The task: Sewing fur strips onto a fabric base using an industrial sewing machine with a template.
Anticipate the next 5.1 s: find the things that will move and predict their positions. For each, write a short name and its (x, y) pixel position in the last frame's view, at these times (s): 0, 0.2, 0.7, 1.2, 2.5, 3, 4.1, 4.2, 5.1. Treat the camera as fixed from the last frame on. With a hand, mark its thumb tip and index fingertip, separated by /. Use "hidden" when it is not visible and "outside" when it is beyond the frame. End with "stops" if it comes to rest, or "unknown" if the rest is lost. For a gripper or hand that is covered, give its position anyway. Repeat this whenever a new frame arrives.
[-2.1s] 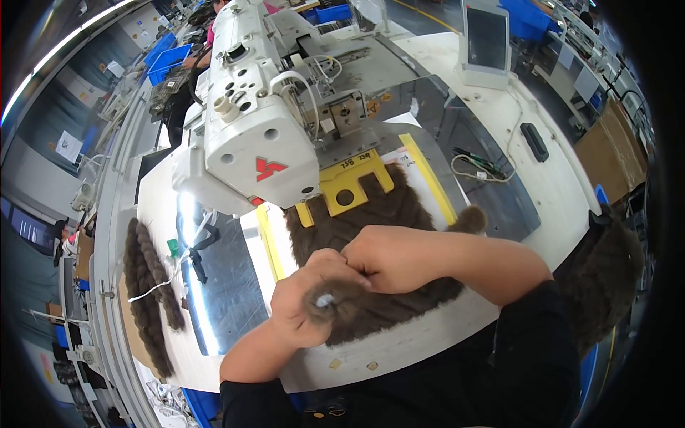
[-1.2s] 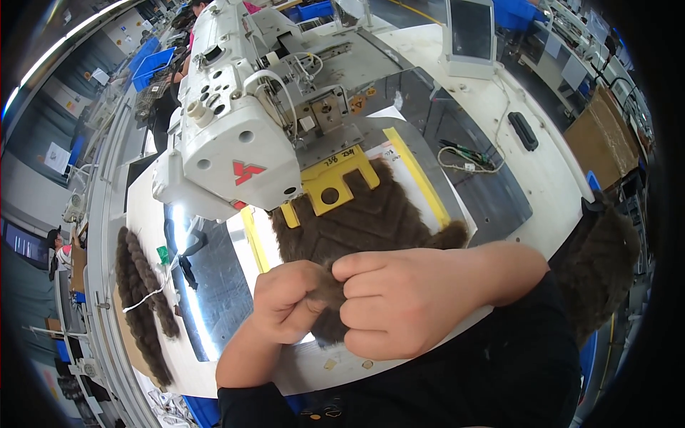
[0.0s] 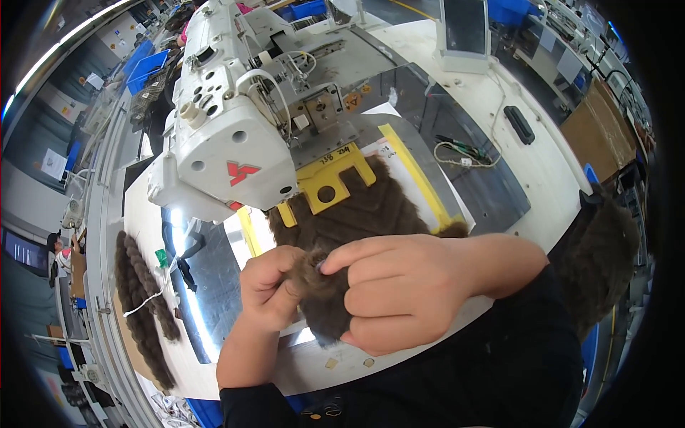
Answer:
brown fur strip: (324, 291) (325, 295) (318, 285) (336, 289) (326, 282) (320, 263) (336, 280) (336, 281) (363, 274)
left hand: (301, 274)/(303, 273) (312, 280)/(310, 274) (282, 275)/(286, 247) (333, 303)/(295, 266) (306, 309)/(281, 292) (304, 291)/(277, 267) (346, 294)/(325, 268) (346, 295)/(324, 267) (358, 248)/(368, 243)
right hand: (352, 324)/(385, 314) (350, 325)/(382, 315) (358, 329)/(382, 310) (326, 308)/(333, 275) (356, 272)/(361, 265) (360, 264)/(361, 254) (346, 287)/(351, 272) (347, 283)/(346, 272) (316, 230)/(328, 212)

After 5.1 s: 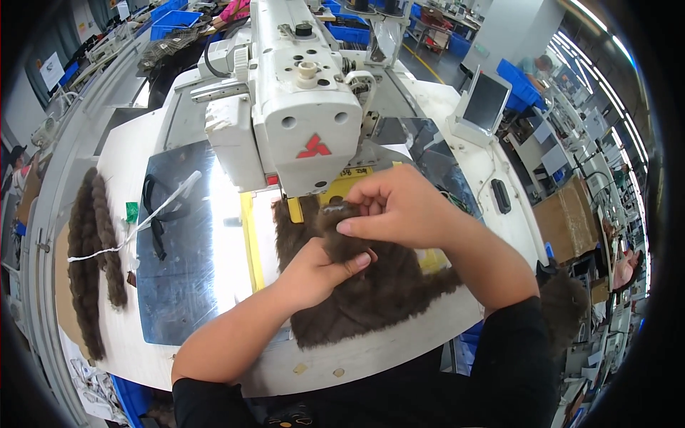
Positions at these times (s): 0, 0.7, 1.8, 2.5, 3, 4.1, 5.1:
brown fur strip: (369, 280) (342, 284) (328, 285) (332, 289) (331, 279) (334, 283) (341, 276)
left hand: (367, 256)/(372, 255) (309, 261)/(321, 219) (292, 237)/(306, 207) (298, 238)/(304, 222) (299, 240)/(304, 225) (305, 261)/(324, 234) (309, 280)/(326, 222)
right hand: (346, 228)/(355, 216) (314, 208)/(315, 205) (315, 198)/(315, 191) (332, 227)/(317, 221) (335, 223)/(321, 220) (339, 217)/(324, 215) (342, 199)/(328, 202)

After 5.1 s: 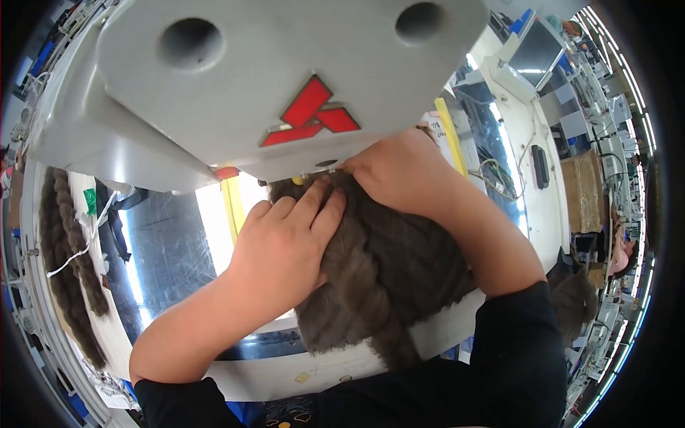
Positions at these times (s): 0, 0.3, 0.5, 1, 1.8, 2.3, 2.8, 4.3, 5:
brown fur strip: (358, 274) (357, 271) (352, 271) (334, 275) (319, 279) (328, 295) (331, 300) (251, 313) (346, 340)
left hand: (313, 270)/(338, 195) (309, 257)/(334, 182) (301, 260)/(327, 183) (282, 245)/(301, 174) (266, 230)/(279, 168) (273, 244)/(290, 175) (274, 250)/(295, 184) outside/(174, 412) outside/(386, 417)
right hand: (362, 162)/(340, 163) (357, 142)/(336, 142) (347, 146)/(331, 143) (357, 157)/(333, 148) (340, 204)/(336, 200) (344, 213)/(339, 211) (346, 221)/(345, 217) (350, 229)/(324, 223) (334, 354)/(348, 368)

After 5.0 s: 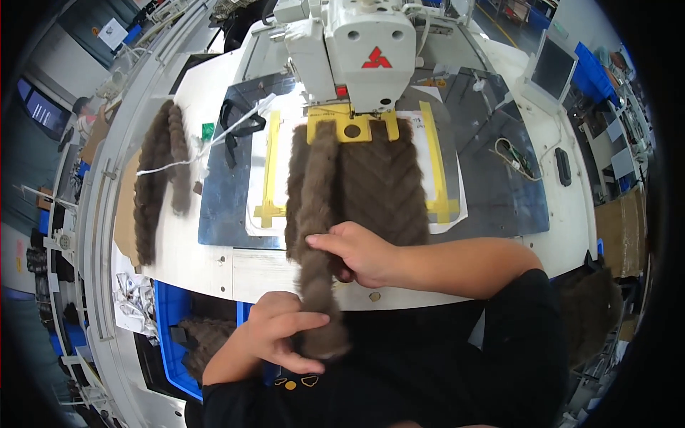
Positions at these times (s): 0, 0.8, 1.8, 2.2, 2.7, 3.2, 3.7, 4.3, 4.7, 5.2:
brown fur strip: (316, 225) (329, 232) (331, 201) (347, 176) (343, 158) (366, 187) (369, 179) (380, 188) (383, 199) (349, 191)
left hand: (322, 344)/(322, 311) (348, 303)/(356, 291) (378, 286)/(390, 250) (390, 233)/(386, 208) (368, 209)/(358, 200) (371, 219)/(374, 190) (366, 191)/(360, 174) (372, 199)/(366, 186) (393, 234)/(401, 197) (398, 208)/(403, 185)
right hand: (307, 237)/(316, 262) (330, 248)/(348, 268) (411, 307)/(423, 301) (432, 230)/(445, 215) (392, 221)/(400, 186) (437, 209)/(457, 175) (415, 205)/(425, 164) (435, 208)/(446, 176) (441, 216)/(442, 192) (436, 160)/(439, 147)

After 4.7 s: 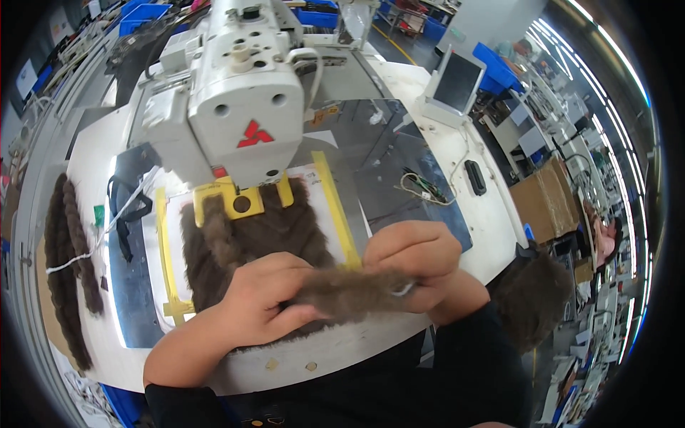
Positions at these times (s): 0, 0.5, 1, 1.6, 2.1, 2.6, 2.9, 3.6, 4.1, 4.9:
brown fur strip: (300, 289) (259, 277) (285, 281) (276, 283) (271, 284) (268, 286) (268, 288) (260, 285) (261, 283) (267, 282)
left hand: (320, 316)/(318, 278) (316, 283)/(316, 259) (264, 253)/(285, 224) (258, 231)/(268, 210) (260, 225)/(265, 211) (260, 227)/(263, 214) (260, 224)/(265, 211) stops
right hand: (368, 293)/(366, 274) (346, 223)/(347, 208) (281, 206)/(273, 191) (279, 196)/(279, 179) (283, 191)/(284, 184) (280, 189)/(278, 174) (279, 189)/(280, 174) (301, 204)/(298, 207) (297, 212)/(302, 212) (299, 204)/(304, 206)

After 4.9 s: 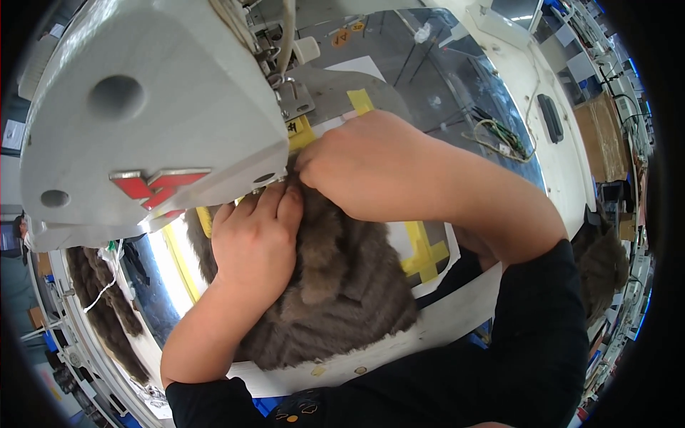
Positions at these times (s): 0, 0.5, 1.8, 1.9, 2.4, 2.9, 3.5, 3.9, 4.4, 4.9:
brown fur strip: (304, 300) (306, 297) (313, 270) (309, 270) (294, 277) (287, 282) (289, 294) (300, 305) (302, 303) (296, 307)
left hand: (284, 211)/(289, 189) (283, 224)/(298, 187) (290, 226)/(295, 191) (285, 229)/(290, 195) (272, 230)/(278, 197) (265, 230)/(274, 199) (269, 245)/(277, 215) (276, 258)/(287, 229) (277, 266)/(292, 224) (271, 315)/(262, 294)
right hand: (334, 182)/(342, 180) (341, 164)/(316, 170) (329, 131)/(310, 129) (321, 134)/(300, 130) (336, 143)/(313, 142) (324, 195)/(325, 193) (333, 209)/(337, 206) (340, 216)/(333, 218) (346, 213)/(339, 215) (342, 266)/(342, 261)

